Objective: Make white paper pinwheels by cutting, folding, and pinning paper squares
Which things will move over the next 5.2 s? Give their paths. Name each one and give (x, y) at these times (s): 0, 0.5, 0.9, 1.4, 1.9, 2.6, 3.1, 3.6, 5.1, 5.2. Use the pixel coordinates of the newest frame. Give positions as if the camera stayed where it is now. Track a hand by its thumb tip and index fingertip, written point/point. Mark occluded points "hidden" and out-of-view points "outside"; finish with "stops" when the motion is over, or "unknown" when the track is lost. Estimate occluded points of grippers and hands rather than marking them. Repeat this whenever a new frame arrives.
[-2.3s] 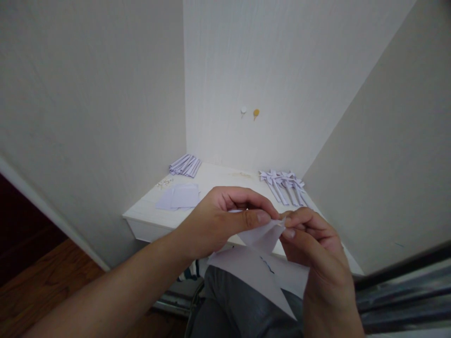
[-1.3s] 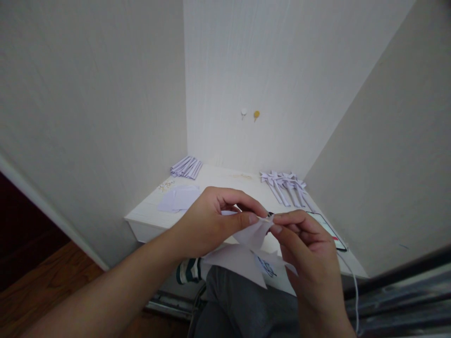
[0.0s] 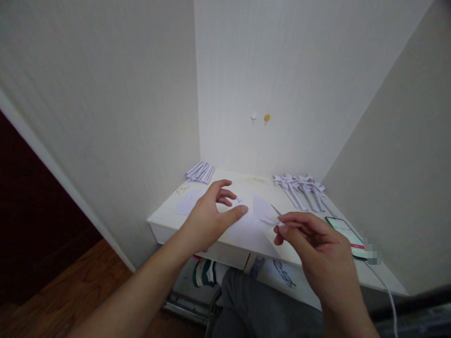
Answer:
white paper pinwheel: (255, 218) (254, 221) (259, 224) (258, 230) (257, 238) (256, 251) (258, 252) (254, 248) (254, 239) (254, 238)
left hand: (248, 208)/(236, 187) (243, 215)/(249, 201) (246, 214)/(256, 208) (253, 218)/(259, 221) (257, 223)/(262, 228) (261, 231)/(264, 241) (264, 233)/(268, 246) (261, 228)/(261, 227) (249, 231)/(253, 232) (249, 232)/(253, 232)
right hand: (277, 224)/(278, 222) (273, 226)/(274, 223) (275, 225)/(276, 224) (274, 232)/(273, 230) (276, 235)/(275, 233) (272, 236)/(274, 235) (275, 239)/(275, 238) (271, 239)/(273, 238) (268, 239)/(269, 238) (268, 239)/(269, 239)

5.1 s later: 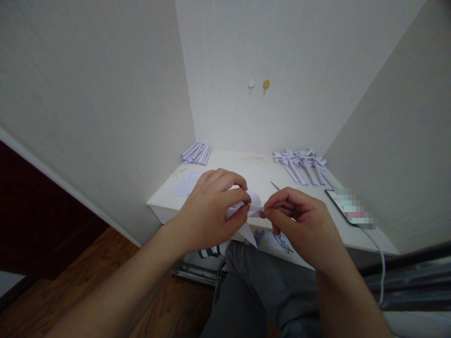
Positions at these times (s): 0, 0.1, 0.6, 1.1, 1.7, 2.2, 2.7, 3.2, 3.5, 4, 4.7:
white paper pinwheel: (249, 212) (250, 212) (250, 218) (251, 220) (250, 219) (248, 220) (247, 224) (247, 226) (247, 226) (247, 222) (243, 203)
left hand: (245, 205)/(249, 206) (244, 206)/(249, 206) (245, 211)/(247, 212) (248, 216)/(250, 216) (248, 211)/(255, 212) (249, 212)/(255, 214) (251, 214)/(258, 216) (252, 217)/(258, 220) (251, 218)/(257, 221) (251, 215)/(256, 211) (231, 194)/(236, 185)
right hand: (264, 211)/(265, 211) (264, 212)/(265, 211) (262, 215)/(262, 213) (258, 218)/(259, 215) (259, 214)/(255, 212) (257, 219)/(253, 207) (262, 221)/(260, 216) (261, 224)/(260, 221) (258, 224)/(258, 223) (256, 221)/(257, 223) (254, 209)/(256, 214)

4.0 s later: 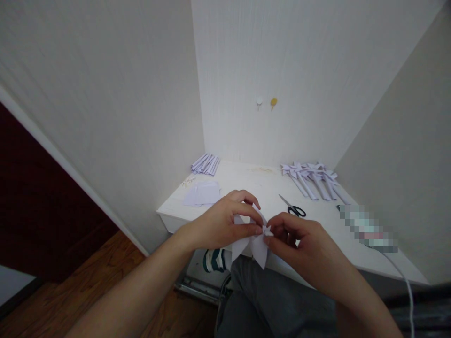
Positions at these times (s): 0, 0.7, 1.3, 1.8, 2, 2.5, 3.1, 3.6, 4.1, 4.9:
white paper pinwheel: (256, 237) (253, 217) (256, 222) (258, 231) (259, 232) (261, 238) (268, 238) (266, 237) (264, 235) (265, 231)
left hand: (261, 230)/(266, 226) (241, 208)/(246, 199) (252, 214)/(255, 216) (256, 220)/(258, 224) (255, 219)/(258, 227) (257, 219)/(264, 231) (263, 223)/(256, 239) (258, 216)/(259, 226) (258, 210)/(261, 215) (262, 211)/(262, 212)
right hand: (266, 237)/(267, 239) (264, 224)/(265, 229) (267, 224)/(268, 228) (271, 225)/(271, 230) (272, 225)/(272, 229) (271, 232)/(268, 227) (276, 224)/(277, 227) (276, 224)/(278, 227) (278, 224)/(279, 226) (282, 221)/(284, 222)

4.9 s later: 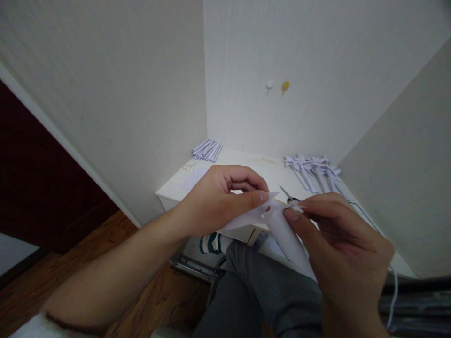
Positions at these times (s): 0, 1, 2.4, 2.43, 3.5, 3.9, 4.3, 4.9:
white paper pinwheel: (272, 218) (276, 221) (284, 242) (284, 242) (264, 192) (262, 195) (261, 201) (264, 200)
left hand: (271, 198)/(270, 198) (274, 198)/(271, 200) (288, 217)/(282, 220) (288, 218)/(282, 220) (261, 196)/(259, 189) (260, 187)/(263, 186) (259, 189)/(263, 185) (261, 191)/(268, 185)
right hand: (290, 209)/(294, 210) (292, 212)/(297, 210) (288, 224)/(288, 222) (287, 225)/(287, 222) (277, 208)/(279, 204) (272, 207)/(272, 205) (275, 206)/(271, 201) (275, 206)/(277, 207)

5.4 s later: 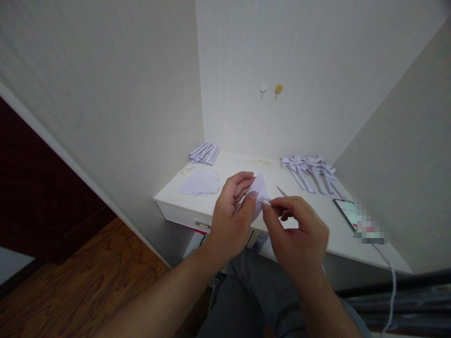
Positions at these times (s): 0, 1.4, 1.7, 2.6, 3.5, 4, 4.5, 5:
white paper pinwheel: (258, 192) (275, 185) (276, 185) (277, 189) (268, 199) (268, 202) (270, 197) (277, 203)
left hand: (255, 194)/(253, 175) (265, 190)/(270, 193) (264, 187)/(269, 191) (239, 194)/(239, 179) (267, 220)/(267, 189) (263, 217)/(264, 189) (251, 200)/(261, 194) (264, 201)/(270, 194)
right hand: (269, 205)/(269, 207) (279, 204)/(281, 202) (278, 204)/(280, 202) (287, 195)/(289, 197) (276, 208)/(274, 214) (275, 207)/(274, 213) (275, 203)/(274, 203) (278, 206)/(274, 200)

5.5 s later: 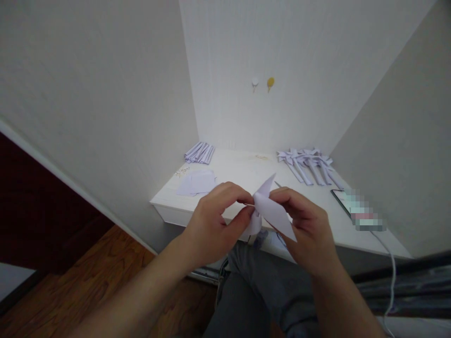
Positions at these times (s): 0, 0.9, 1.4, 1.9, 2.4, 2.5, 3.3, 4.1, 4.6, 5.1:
white paper pinwheel: (265, 207) (246, 215) (247, 213) (244, 214) (251, 197) (251, 191) (252, 168) stops
left hand: (249, 208)/(257, 209) (254, 224)/(251, 214) (243, 220)/(239, 225) (239, 213)/(246, 218) (244, 199)/(248, 203) (244, 194)/(247, 198) (249, 166)/(251, 169) (246, 171)/(250, 170) (231, 163)/(234, 163) (203, 153)/(200, 147)
right hand: (265, 210)/(265, 212) (252, 209)/(252, 213) (251, 209)/(248, 213) (248, 220)/(244, 214) (259, 196)/(261, 193) (261, 187)/(265, 186) (250, 164)/(249, 165) (252, 167)/(251, 169) stops

